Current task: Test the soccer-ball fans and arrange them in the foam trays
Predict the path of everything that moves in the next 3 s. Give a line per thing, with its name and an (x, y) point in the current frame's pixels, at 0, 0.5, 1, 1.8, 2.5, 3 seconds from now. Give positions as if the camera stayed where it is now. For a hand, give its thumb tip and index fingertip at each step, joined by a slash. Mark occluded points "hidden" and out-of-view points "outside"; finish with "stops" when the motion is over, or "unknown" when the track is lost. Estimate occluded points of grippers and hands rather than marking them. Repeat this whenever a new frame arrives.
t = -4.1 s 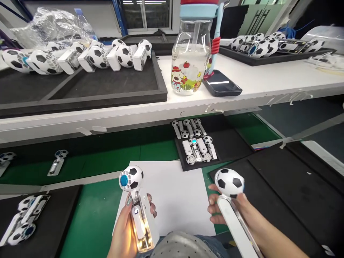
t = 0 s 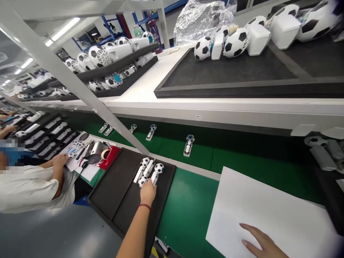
soccer-ball handheld fan: (189, 145) (189, 145) (218, 151) hidden hidden hidden
left hand: (154, 185)/(153, 181) (181, 158)/(177, 154) (221, 162)/(218, 161) unknown

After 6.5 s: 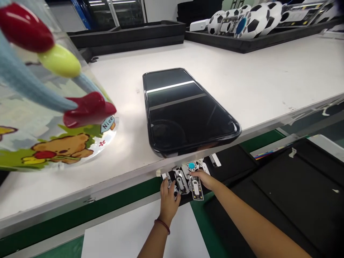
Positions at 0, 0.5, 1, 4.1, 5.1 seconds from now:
soccer-ball handheld fan: (195, 181) (197, 180) (200, 177) (202, 174) (202, 174)
left hand: (176, 191)/(176, 180) (176, 183)/(175, 172) (198, 196)/(189, 177) outside unknown
right hand: (189, 173)/(187, 171) (189, 169)/(188, 171) (187, 163)/(187, 162) outside/(113, 209) unknown

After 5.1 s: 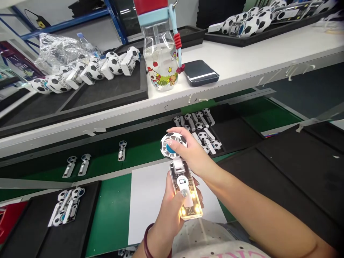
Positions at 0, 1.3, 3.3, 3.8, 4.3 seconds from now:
soccer-ball handheld fan: (181, 176) (187, 177) (234, 132) (222, 125) (210, 119)
soccer-ball handheld fan: (122, 150) (122, 150) hidden (157, 152) (161, 138)
left hand: (188, 189)/(186, 176) (192, 194)/(183, 167) unknown
right hand: (166, 141)/(167, 132) (177, 165)/(173, 168) (233, 127)/(231, 125) unknown

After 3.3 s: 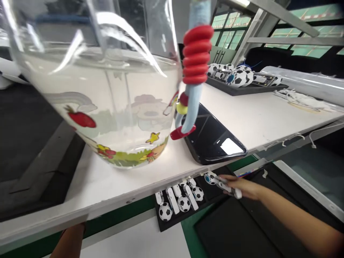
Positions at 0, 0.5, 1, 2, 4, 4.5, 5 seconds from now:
soccer-ball handheld fan: (221, 184) (208, 171) (196, 160) (197, 154) stops
soccer-ball handheld fan: hidden (106, 246) outside hidden hidden hidden hidden

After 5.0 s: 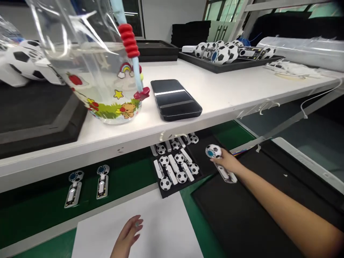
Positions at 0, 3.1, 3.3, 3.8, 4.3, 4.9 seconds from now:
soccer-ball handheld fan: (102, 181) hidden outside outside outside outside
soccer-ball handheld fan: (74, 188) hidden outside outside outside outside

